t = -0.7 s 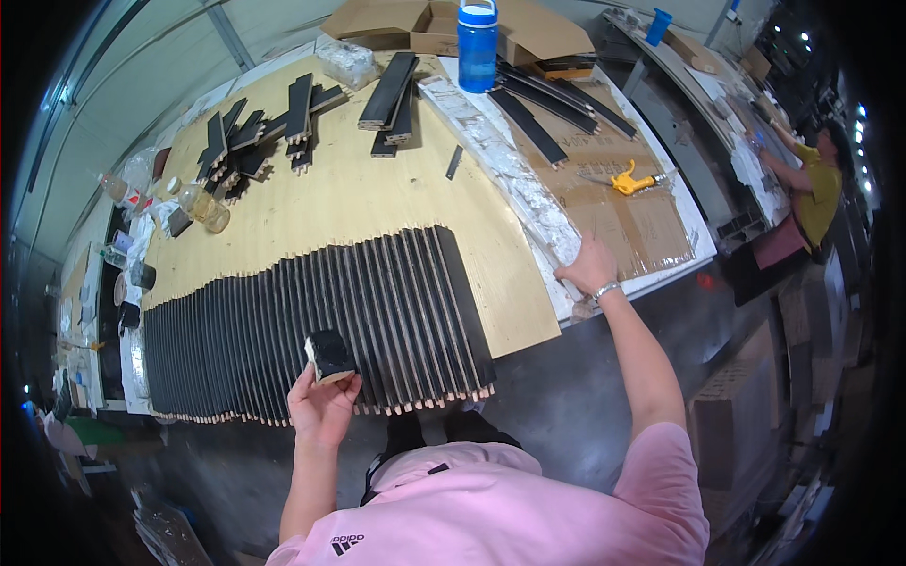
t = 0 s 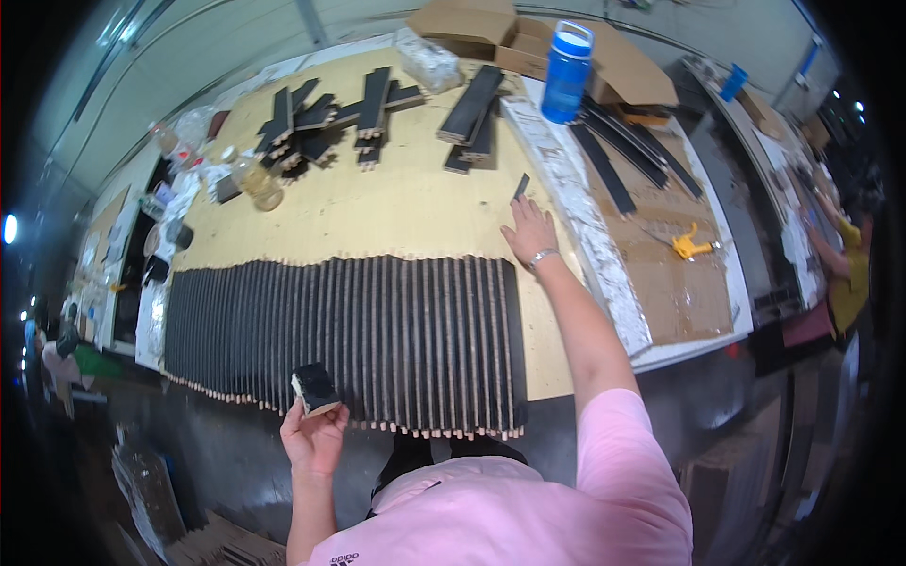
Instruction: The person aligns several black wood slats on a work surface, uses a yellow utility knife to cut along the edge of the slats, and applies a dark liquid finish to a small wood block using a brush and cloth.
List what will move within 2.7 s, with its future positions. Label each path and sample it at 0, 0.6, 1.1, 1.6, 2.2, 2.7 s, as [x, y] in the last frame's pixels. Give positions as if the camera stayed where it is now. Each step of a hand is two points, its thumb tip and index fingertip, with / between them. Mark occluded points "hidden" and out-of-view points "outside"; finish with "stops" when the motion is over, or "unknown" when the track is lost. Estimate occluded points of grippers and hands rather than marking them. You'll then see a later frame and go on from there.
black-stained sponge block: [314, 388] [327, 393] [356, 375] [360, 372] [283, 420] [277, 410]
long white wrapped bar: [578, 215] [578, 215] [575, 215] [539, 246] [525, 220] [525, 220]
small thin dark blade: [521, 187] [453, 196] [445, 198] [445, 198] [448, 199] [442, 190]
left hand: [292, 398]/[311, 389] [307, 402]/[326, 391] [337, 385]/[353, 371] [339, 379]/[357, 370] [266, 427]/[279, 416] [267, 423]/[275, 409]
right hand: [503, 230]/[515, 203] [468, 217]/[458, 198] [585, 255]/[598, 215] [541, 252]/[551, 235] [463, 193]/[460, 195] [465, 189]/[464, 189]

